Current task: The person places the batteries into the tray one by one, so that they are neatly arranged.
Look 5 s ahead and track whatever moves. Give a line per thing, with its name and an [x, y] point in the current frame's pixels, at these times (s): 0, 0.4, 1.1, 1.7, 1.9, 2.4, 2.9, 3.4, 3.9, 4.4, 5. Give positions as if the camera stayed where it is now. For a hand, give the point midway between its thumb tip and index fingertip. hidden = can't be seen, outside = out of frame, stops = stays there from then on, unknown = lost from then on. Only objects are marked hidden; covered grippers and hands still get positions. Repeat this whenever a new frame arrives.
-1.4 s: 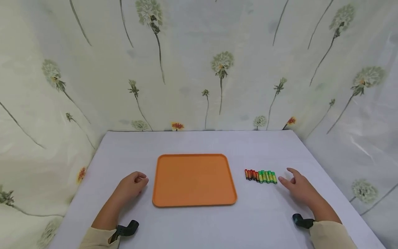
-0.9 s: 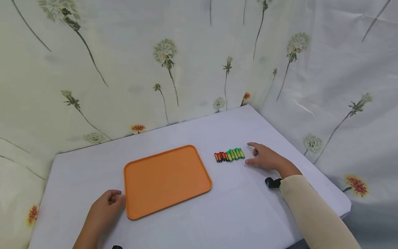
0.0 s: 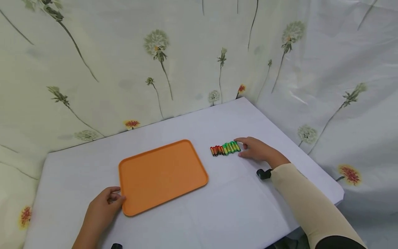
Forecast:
green and yellow battery: [237, 146] [239, 145] [225, 140] [210, 142] [206, 143] [198, 146] [187, 148] [173, 150] [155, 157] [142, 168] [133, 176]
right hand: [243, 146] [244, 145] [230, 140] [215, 142] [211, 143] [204, 146] [193, 147] [179, 149] [162, 156] [150, 167] [142, 175]

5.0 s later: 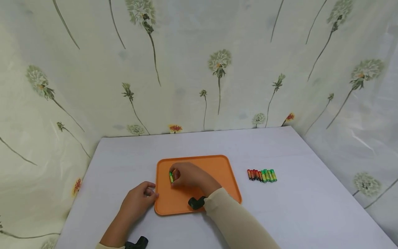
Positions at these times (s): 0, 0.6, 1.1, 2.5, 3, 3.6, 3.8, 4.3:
green and yellow battery: [171, 177] [165, 180] [161, 181] stops
right hand: [179, 179] [173, 181] [169, 181] [170, 177] [193, 170] [231, 165] [239, 165] [259, 166]

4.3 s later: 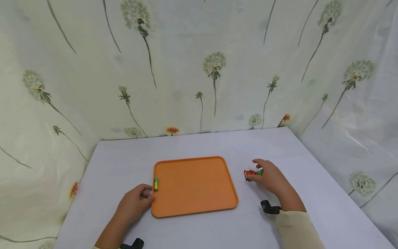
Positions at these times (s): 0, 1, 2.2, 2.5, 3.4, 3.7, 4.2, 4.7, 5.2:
green and yellow battery: [270, 176] [270, 176] [271, 176] [271, 176] [267, 169] [256, 166] [244, 159] [224, 158] [209, 158]
right hand: [255, 167] [269, 172] [272, 176] [273, 175] [268, 169] [257, 165] [246, 159] [227, 158] [213, 158]

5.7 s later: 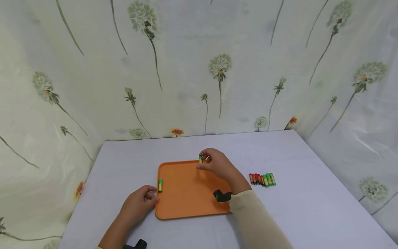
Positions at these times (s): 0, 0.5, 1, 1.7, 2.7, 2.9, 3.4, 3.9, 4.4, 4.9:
green and yellow battery: [201, 160] [185, 163] [172, 173] [164, 180] [163, 183] [163, 183] [163, 183] [167, 182] [169, 184] [169, 184]
right hand: [206, 161] [190, 164] [178, 174] [172, 183] [171, 185] [171, 184] [170, 184] [172, 179] [182, 174] [194, 173]

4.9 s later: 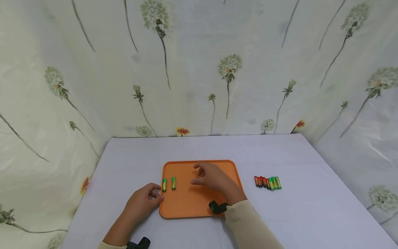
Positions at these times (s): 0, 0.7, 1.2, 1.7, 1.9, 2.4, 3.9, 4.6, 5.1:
right hand: [199, 173] [218, 167] [234, 165] [255, 164] [264, 166] [274, 173] [282, 180] [284, 178] [282, 174]

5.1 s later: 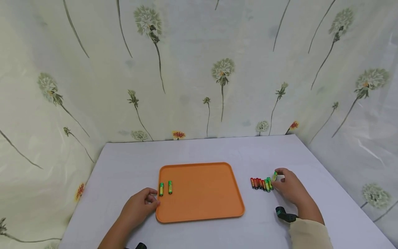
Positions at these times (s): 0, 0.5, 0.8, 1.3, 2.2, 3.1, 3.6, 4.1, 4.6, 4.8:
green and yellow battery: [275, 176] [267, 171] [260, 167] [246, 164] [223, 161] [202, 167] [192, 172] [182, 177] [175, 183] [174, 184]
right hand: [277, 175] [269, 170] [263, 166] [249, 162] [229, 160] [208, 166] [199, 171] [189, 177] [181, 182] [181, 184]

